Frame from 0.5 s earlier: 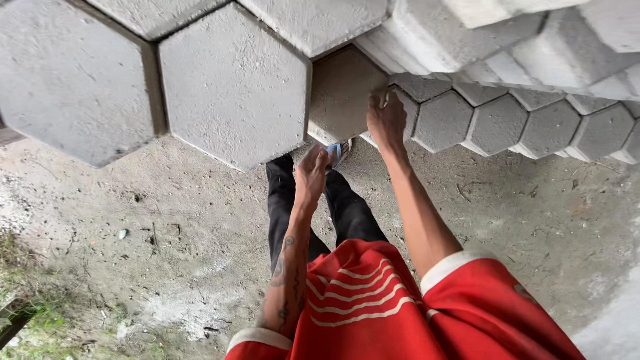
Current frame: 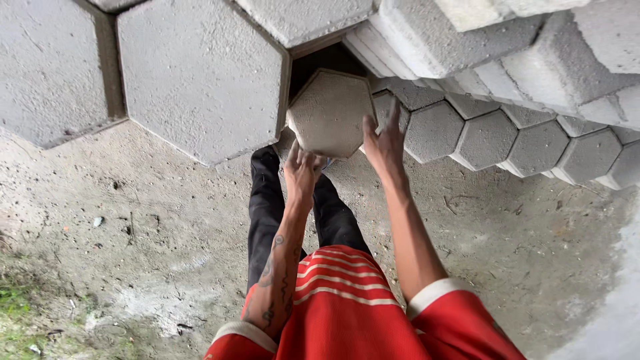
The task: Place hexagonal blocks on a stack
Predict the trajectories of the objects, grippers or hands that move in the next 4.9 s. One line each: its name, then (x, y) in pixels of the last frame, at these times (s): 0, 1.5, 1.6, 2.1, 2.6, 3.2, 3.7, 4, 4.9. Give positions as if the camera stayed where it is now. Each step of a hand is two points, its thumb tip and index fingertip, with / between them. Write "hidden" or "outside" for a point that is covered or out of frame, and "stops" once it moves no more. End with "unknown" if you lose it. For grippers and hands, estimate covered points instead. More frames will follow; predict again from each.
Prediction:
brownish-grey hexagonal concrete block: (331, 113) (326, 225) (316, 218) hidden hidden hidden hidden hidden hidden
left hand: (311, 145)/(296, 131) (257, 267)/(237, 204) (201, 294)/(181, 198) unknown
right hand: (367, 114)/(393, 99) (391, 281)/(412, 219) (405, 342)/(443, 243) unknown

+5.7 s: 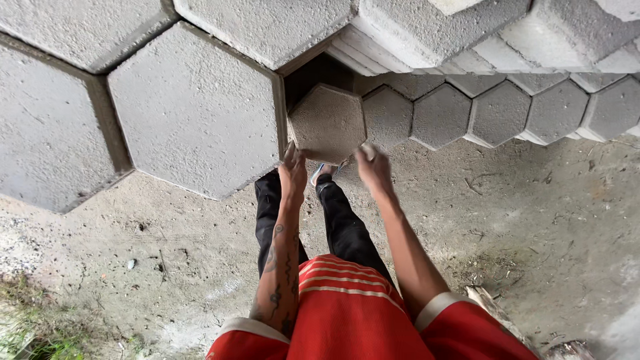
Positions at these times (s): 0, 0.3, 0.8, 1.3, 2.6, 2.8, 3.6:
brownish-grey hexagonal concrete block: (327, 124) (325, 128) (339, 165) (342, 345) hidden hidden hidden
left hand: (301, 153)/(292, 144) (307, 155)/(291, 147) (306, 180)/(301, 154) (241, 353)/(242, 255) unknown
right hand: (357, 152)/(362, 151) (338, 107)/(351, 90) (363, 153)/(374, 145) (433, 330)/(430, 251) unknown

